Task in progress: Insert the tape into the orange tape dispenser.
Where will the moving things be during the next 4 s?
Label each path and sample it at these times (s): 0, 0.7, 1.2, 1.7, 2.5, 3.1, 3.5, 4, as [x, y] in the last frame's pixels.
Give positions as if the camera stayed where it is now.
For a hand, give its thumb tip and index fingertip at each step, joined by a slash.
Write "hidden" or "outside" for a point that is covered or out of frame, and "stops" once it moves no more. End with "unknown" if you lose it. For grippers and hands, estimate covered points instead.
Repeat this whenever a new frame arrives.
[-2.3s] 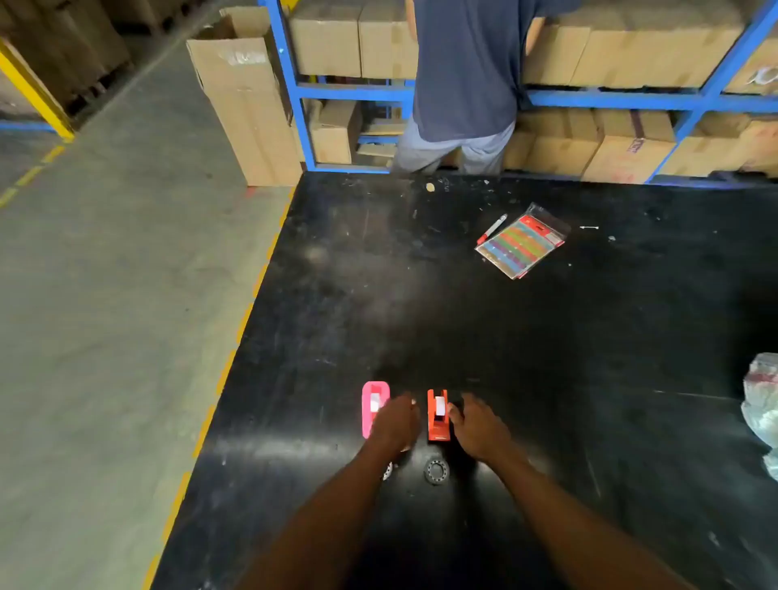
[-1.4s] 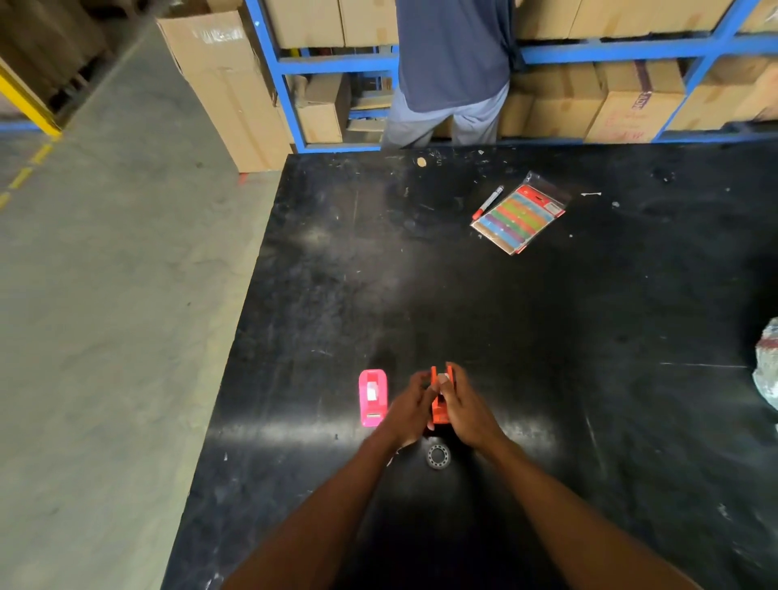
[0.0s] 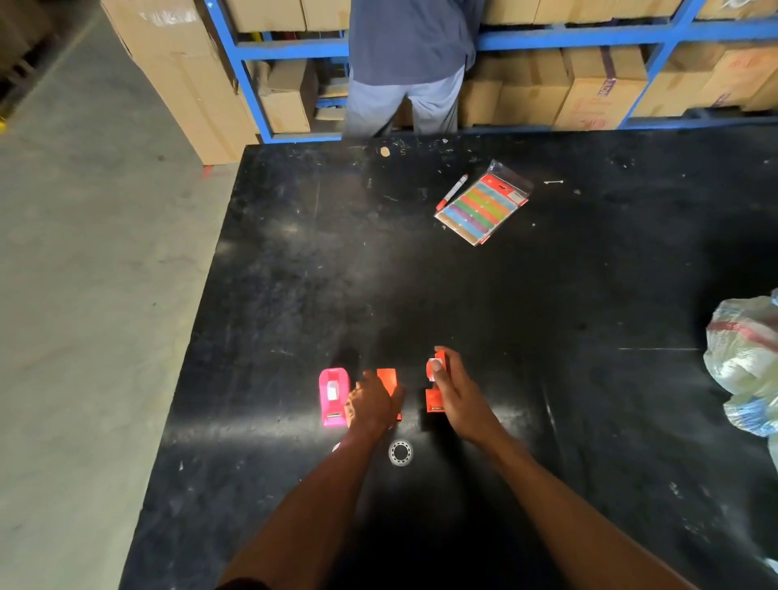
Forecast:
orange tape dispenser body: [438, 384] [462, 410] [499, 408] [489, 415] [441, 458] [434, 449] [435, 430] [443, 411]
small whitish tape roll: [433, 369] [454, 393] [455, 439] [459, 452] hidden hidden [455, 453] [455, 453]
clear tape roll with printed core: [400, 453] [400, 453] [400, 453] [400, 453] [422, 460] [417, 430] [433, 410] [441, 394]
left hand: [400, 381]/[371, 376] [454, 399]/[452, 385] [462, 443]/[456, 438] [465, 462]/[462, 433] [433, 471]/[420, 443] [428, 449]/[420, 423] [419, 407]/[415, 391] [404, 389]/[380, 375]
right hand: [434, 362]/[432, 353] [466, 383]/[453, 375] [511, 390]/[499, 377] [500, 397]/[489, 383] [436, 438]/[430, 423] [428, 424]/[421, 409] [443, 404]/[427, 399] [453, 390]/[438, 382]

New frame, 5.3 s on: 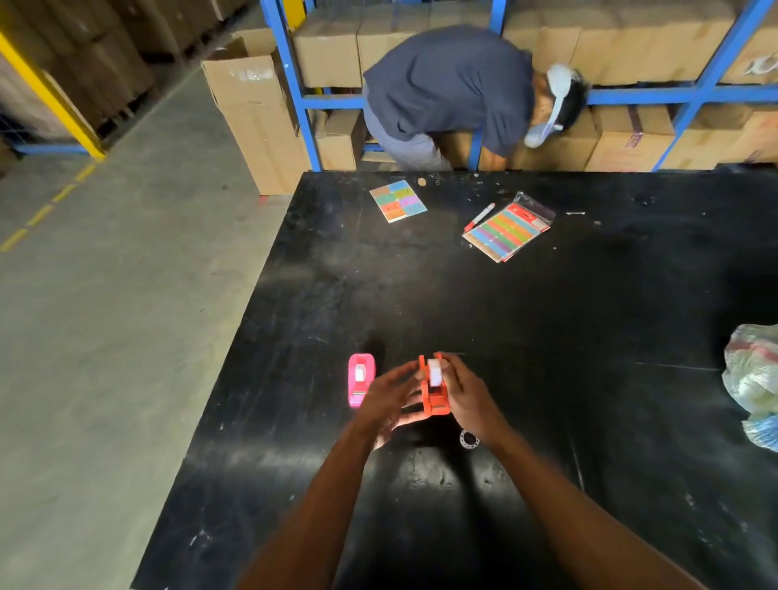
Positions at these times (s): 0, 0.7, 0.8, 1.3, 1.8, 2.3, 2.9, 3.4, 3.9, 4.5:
orange tape dispenser body: [438, 388] [425, 384] [422, 381] [417, 386] [412, 382] [413, 384] [411, 374] [407, 360] [407, 356] [416, 381]
orange dispenser side cover: [425, 386] [413, 382] [412, 380] [406, 383] [400, 378] [401, 380] [400, 371] [397, 359] [397, 354] [407, 379]
clear tape roll with printed core: [434, 372] [422, 367] [419, 365] [415, 370] [408, 363] [410, 367] [409, 357] [406, 348] [404, 343] [416, 370]
left hand: [426, 371]/[430, 365] [416, 365]/[433, 375] [414, 365]/[431, 374] [408, 366]/[425, 374] [402, 363]/[420, 369] [409, 365]/[423, 371] [404, 356]/[419, 364] [397, 345]/[412, 357] [397, 343]/[412, 351] [413, 367]/[417, 363]
right hand: [444, 362]/[434, 358] [434, 354]/[422, 353] [436, 352]/[427, 345] [415, 367]/[411, 358] [414, 364]/[417, 356] [409, 362]/[415, 359] [415, 353]/[416, 357] [412, 392]/[412, 392] [420, 385]/[423, 385] [427, 375]/[419, 366]

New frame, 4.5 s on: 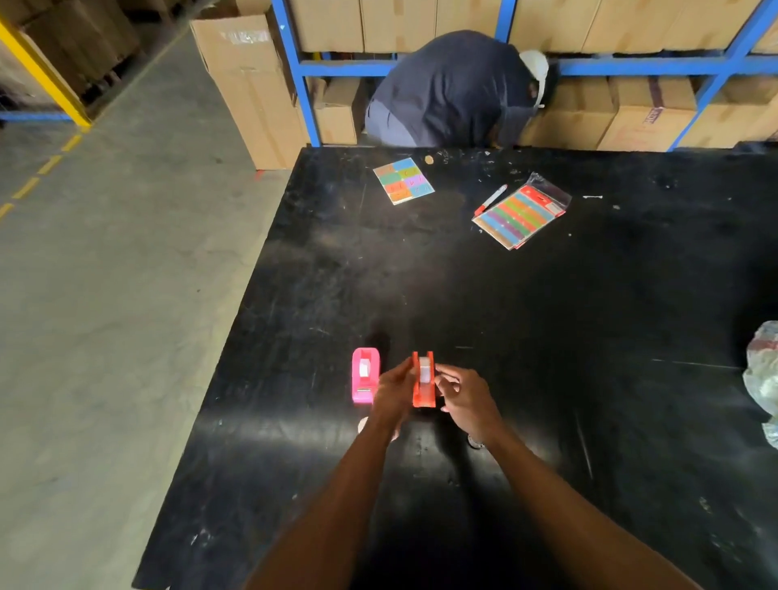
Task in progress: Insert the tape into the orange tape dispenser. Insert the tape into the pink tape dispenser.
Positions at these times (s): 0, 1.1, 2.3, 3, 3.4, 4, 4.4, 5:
orange dispenser side cover: [416, 380] [410, 364] stops
white tape roll with printed core: [365, 426] [365, 426] [365, 426] [365, 426] [365, 426] [365, 426] [370, 433] [354, 396]
small white tape roll: [365, 367] [365, 367] [365, 364] [354, 363] [373, 381] [392, 431] hidden hidden
small clear plastic tape spindle: hidden hidden hidden [348, 365] [351, 370] [341, 372] [333, 375] [339, 382]
left hand: [421, 366]/[426, 361] [401, 364]/[410, 363] [359, 401]/[358, 345] [346, 369]/[350, 364] [346, 370]/[347, 368] [333, 371]/[338, 369] [325, 373]/[330, 371] [333, 378]/[338, 376]
right hand: [437, 376]/[428, 366] [440, 370]/[439, 358] [366, 374]/[367, 358] [361, 372]/[356, 355] [377, 392]/[376, 384] [370, 438]/[397, 420] [369, 426]/[378, 422] [360, 391]/[357, 382]

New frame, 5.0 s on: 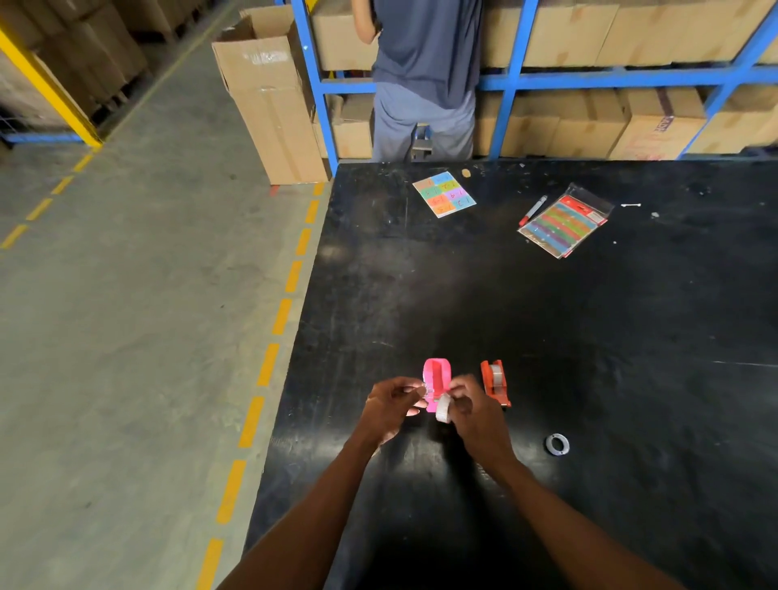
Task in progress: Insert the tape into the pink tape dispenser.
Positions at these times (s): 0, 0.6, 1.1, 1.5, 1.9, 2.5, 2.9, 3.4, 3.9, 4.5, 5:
white tape roll with printed core: [442, 408] [444, 393] [436, 391] [439, 387] [435, 380] [434, 381] [433, 382] [435, 392] [442, 387] [439, 376] [439, 380]
left hand: [422, 390]/[423, 388] [420, 391]/[422, 390] [423, 386]/[426, 385] [427, 384]/[435, 385] [421, 380]/[430, 379] [424, 379]/[431, 376] [422, 383]/[427, 378] [429, 393]/[432, 390] [426, 387]/[431, 385] [430, 385]/[427, 359] [431, 384]/[430, 360]
right hand: [453, 402]/[448, 393] [454, 393]/[447, 388] [445, 387]/[439, 379] [449, 387]/[448, 371] [445, 382]/[440, 368] [434, 397]/[435, 368] [434, 398]/[435, 371] [434, 408]/[436, 380] [443, 404]/[441, 377] [441, 380]/[437, 362] [440, 380]/[438, 364]

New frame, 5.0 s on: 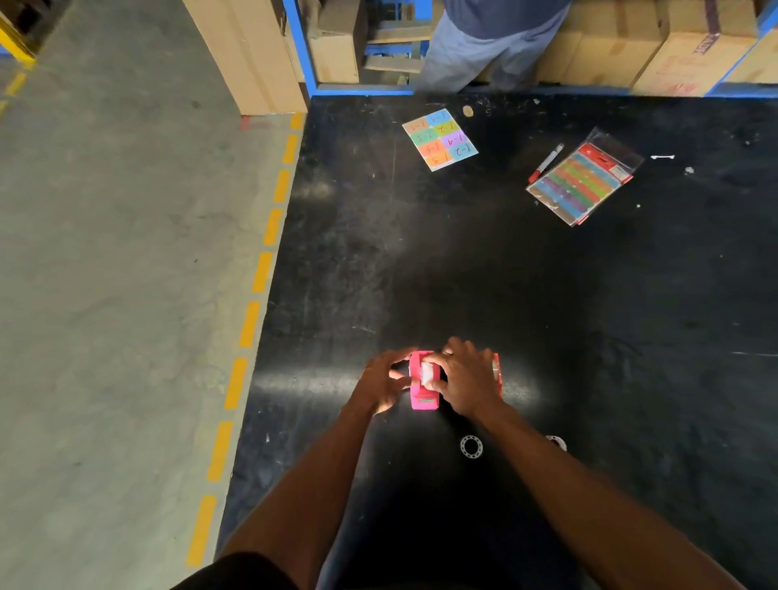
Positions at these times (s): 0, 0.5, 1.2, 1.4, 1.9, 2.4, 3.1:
small whitish tape roll: [557, 444] [557, 444] [557, 444] [557, 444] [557, 444] [543, 443] [402, 406]
small white tape roll: [470, 446] [470, 446] [470, 446] [470, 446] [470, 444] [470, 442] [358, 392]
left hand: [416, 380]/[417, 351] [414, 380]/[416, 352] [414, 381]/[414, 351] [415, 381]/[414, 351] [417, 380]/[413, 347] [484, 456]/[488, 427] [363, 412]/[364, 383]
right hand: [426, 379]/[426, 359] [417, 378]/[423, 358] [432, 398]/[435, 399] [429, 412]/[431, 412] [439, 428]/[432, 416] [537, 456]/[551, 428] [406, 422]/[403, 397]

